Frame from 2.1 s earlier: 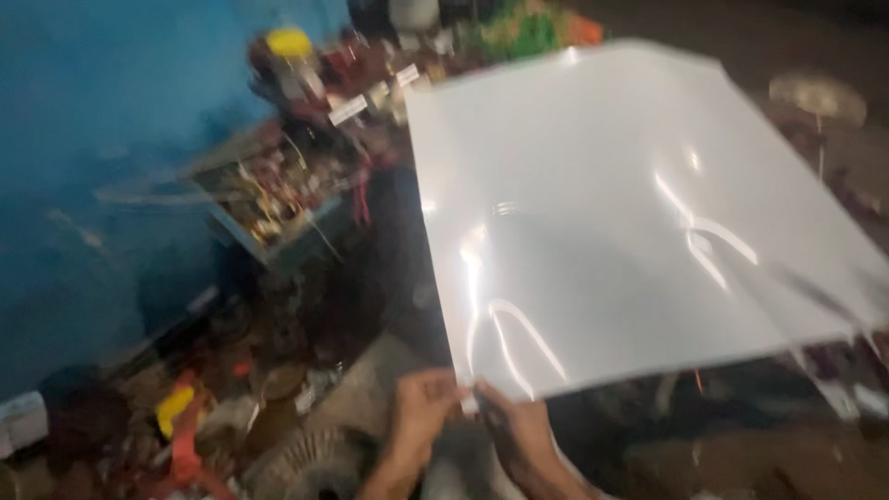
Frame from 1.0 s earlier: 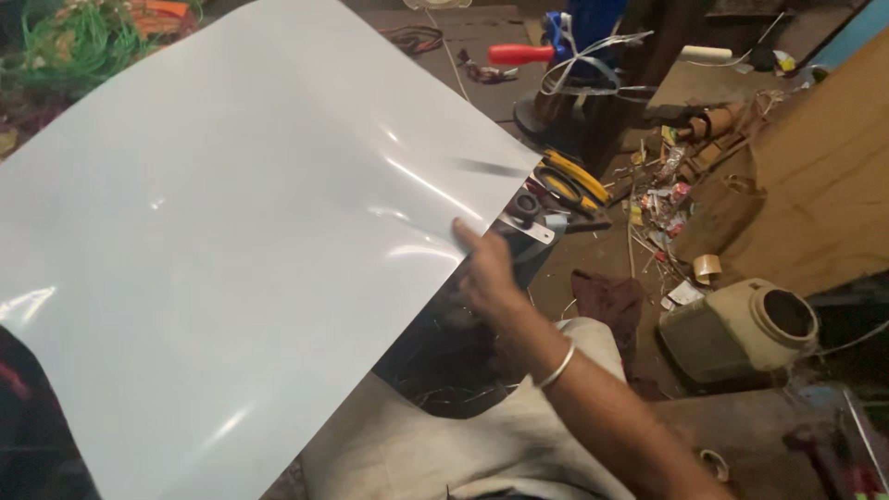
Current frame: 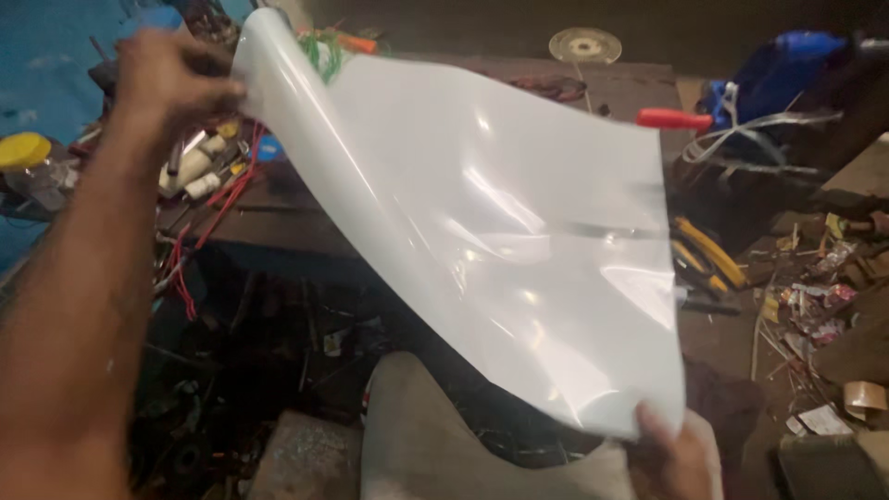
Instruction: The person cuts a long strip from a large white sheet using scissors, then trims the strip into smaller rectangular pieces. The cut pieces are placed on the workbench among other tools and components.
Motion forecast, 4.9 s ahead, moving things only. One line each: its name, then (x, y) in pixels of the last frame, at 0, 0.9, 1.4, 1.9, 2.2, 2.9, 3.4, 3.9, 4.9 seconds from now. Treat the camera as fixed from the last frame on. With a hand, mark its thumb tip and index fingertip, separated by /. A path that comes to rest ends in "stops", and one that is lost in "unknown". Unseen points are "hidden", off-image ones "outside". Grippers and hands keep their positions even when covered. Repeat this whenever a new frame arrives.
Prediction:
large white glossy sheet: (493, 236) (319, 169) (465, 110) (460, 183) (462, 160) (465, 192) (472, 208) (471, 213) (474, 216)
small white rectangular piece: hidden hidden hidden hidden (218, 22) (374, 337) (378, 333) (379, 340) (380, 341)
left hand: (236, 90)/(224, 64) outside outside outside (206, 30)/(199, 13) (361, 348)/(356, 332) (369, 337)/(363, 329) stops
right hand: (632, 398)/(624, 370) (470, 371)/(475, 344) (451, 344)/(466, 318) (437, 334)/(455, 302) (424, 327)/(441, 308) (400, 319)/(399, 308) (401, 321)/(398, 310) (384, 330)/(395, 302) (390, 333)/(394, 316)

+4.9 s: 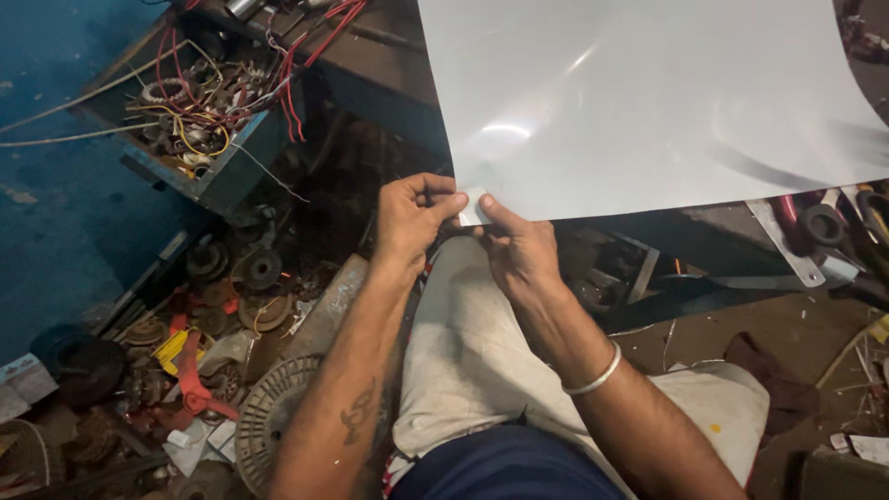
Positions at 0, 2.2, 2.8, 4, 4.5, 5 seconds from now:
large white glossy sheet: (646, 83) (647, 81) (648, 109) (654, 121) stops
black-handled scissors: (833, 211) hidden (529, 305) (521, 297) stops
small white rectangular piece: (472, 207) (474, 213) (494, 217) stops
left hand: (464, 198)/(459, 189) (471, 204)/(464, 199) (486, 209)/(479, 202) stops
right hand: (488, 201)/(494, 185) (819, 407)/(857, 348) (518, 360)/(508, 322) (505, 354)/(506, 319) stops

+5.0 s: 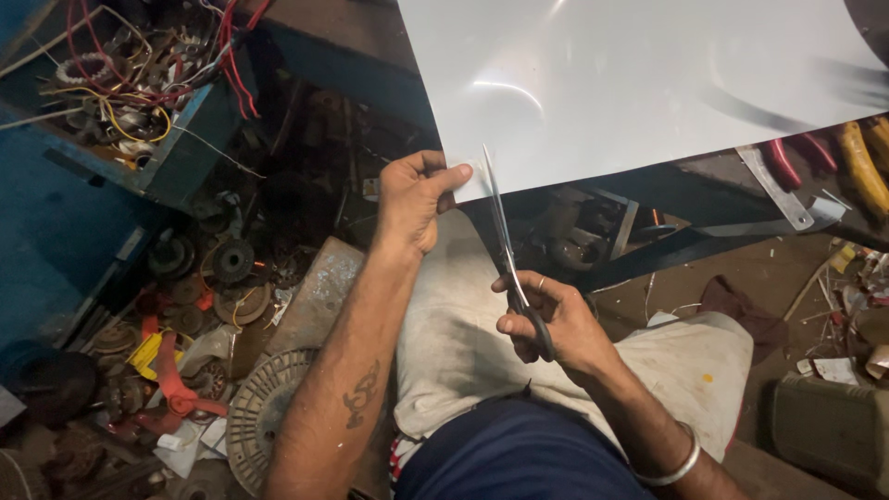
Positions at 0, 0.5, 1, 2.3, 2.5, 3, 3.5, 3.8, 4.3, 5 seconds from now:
large white glossy sheet: (632, 69) (639, 59) (635, 49) (588, 29) (588, 29) (625, 49) (633, 55) (631, 65) (641, 56) (643, 47)
black-handled scissors: (510, 267) (502, 275) (507, 275) outside (888, 139) outside stops
left hand: (466, 171)/(457, 163) (469, 167)/(459, 161) (468, 166)/(458, 159) (458, 174)/(448, 166) (456, 173)/(446, 166) (460, 175)/(452, 168) (460, 188)/(451, 180) (457, 182)/(451, 179) (454, 172)/(454, 178) (458, 168)/(457, 176)
right hand: (497, 325)/(493, 292) (498, 325)/(495, 290) (496, 324)/(492, 289) (883, 207)/outside (865, 186)/outside (504, 186)/(487, 200) (492, 174)/(482, 188) (486, 181)/(478, 182) (479, 175)/(476, 171) (480, 177)/(482, 171)

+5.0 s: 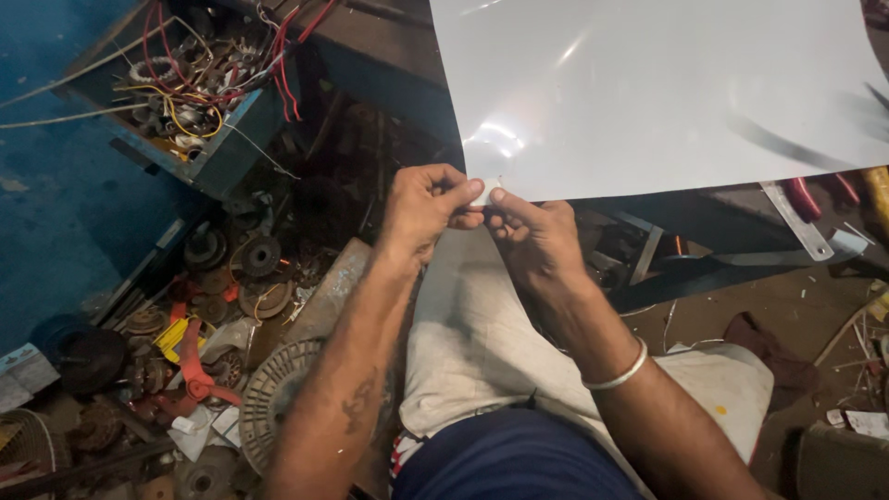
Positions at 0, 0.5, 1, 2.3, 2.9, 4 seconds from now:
large white glossy sheet: (660, 81) (661, 81) (660, 81) (644, 96) (609, 40) outside
black-handled scissors: (879, 100) (879, 100) (879, 100) (879, 100) outside outside
small white rectangular piece: (486, 192) (486, 192) (487, 189) (498, 194) (483, 210) hidden
left hand: (479, 183)/(477, 190) (478, 183)/(476, 192) (475, 176)/(478, 190) (489, 187)/(485, 187) (483, 204)/(485, 197) (497, 192)/(498, 186)
right hand: (499, 192)/(501, 187) (502, 185)/(502, 184) (504, 184)/(504, 180) (526, 208)/(515, 207) outside outside

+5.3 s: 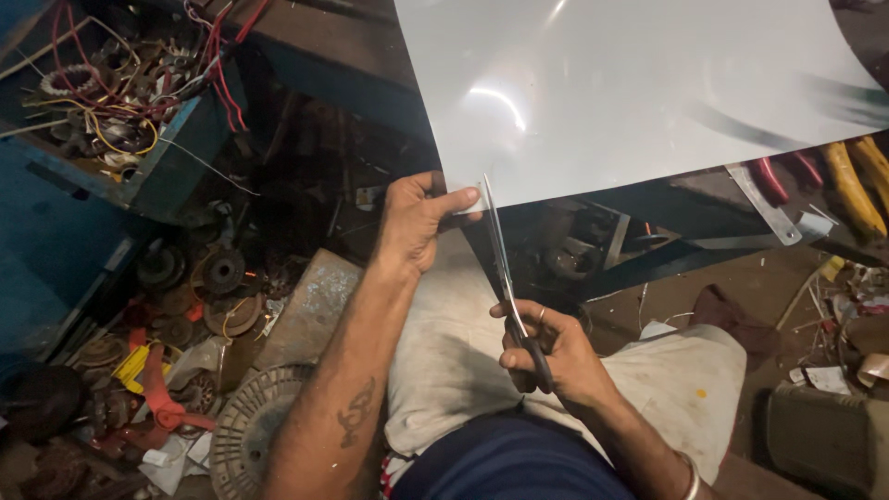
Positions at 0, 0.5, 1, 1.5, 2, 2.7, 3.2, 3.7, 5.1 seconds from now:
large white glossy sheet: (625, 72) (628, 76) (627, 81) (628, 75) (630, 56) outside (631, 13) outside outside
black-handled scissors: (508, 294) (510, 294) (510, 298) (512, 297) (517, 298) (551, 264) (532, 290) (507, 276) (496, 247)
small white rectangular piece: (471, 200) (475, 198) (476, 200) (475, 198) (465, 198) (882, 197) hidden hidden hidden
left hand: (474, 193)/(471, 185) (477, 191)/(474, 185) (479, 191)/(477, 185) (480, 191)/(477, 184) (457, 193)/(454, 188) (888, 181)/(867, 153) (468, 128)/(460, 106) (457, 179)/(441, 125) (460, 184)/(442, 128)
right hand: (500, 360)/(492, 315) (499, 359)/(494, 315) (496, 360)/(494, 316) (498, 357)/(497, 320) (498, 351)/(496, 315) (529, 336)/(523, 319) (499, 340)/(495, 306) (487, 326)/(484, 294) (477, 289)/(481, 266)

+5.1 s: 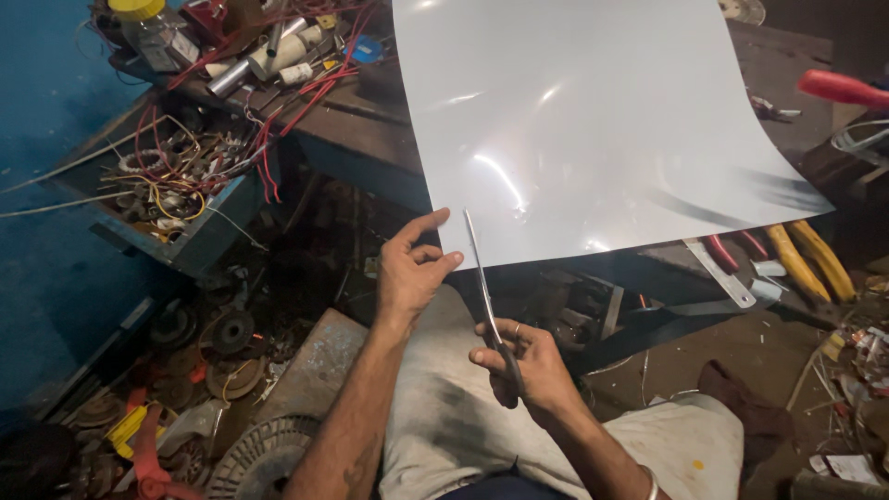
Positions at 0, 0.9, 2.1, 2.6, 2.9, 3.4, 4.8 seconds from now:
large white glossy sheet: (590, 104) (589, 167) (588, 161) (588, 151) (582, 149) (587, 146) (588, 132)
black-handled scissors: (489, 314) (487, 341) (488, 345) (483, 310) (480, 303) (481, 306) (476, 272)
left hand: (461, 258)/(446, 211) (460, 282)/(439, 228) (457, 264)/(435, 210) (454, 257)/(432, 204) (454, 253)/(431, 199) (456, 254)/(431, 199) (447, 210)/(423, 151)
right hand: (473, 353)/(478, 333) (474, 391)/(474, 368) (475, 394)/(479, 371) (473, 339)/(469, 342) (466, 335)/(465, 329) (464, 342)/(467, 331) (457, 290)/(455, 296)

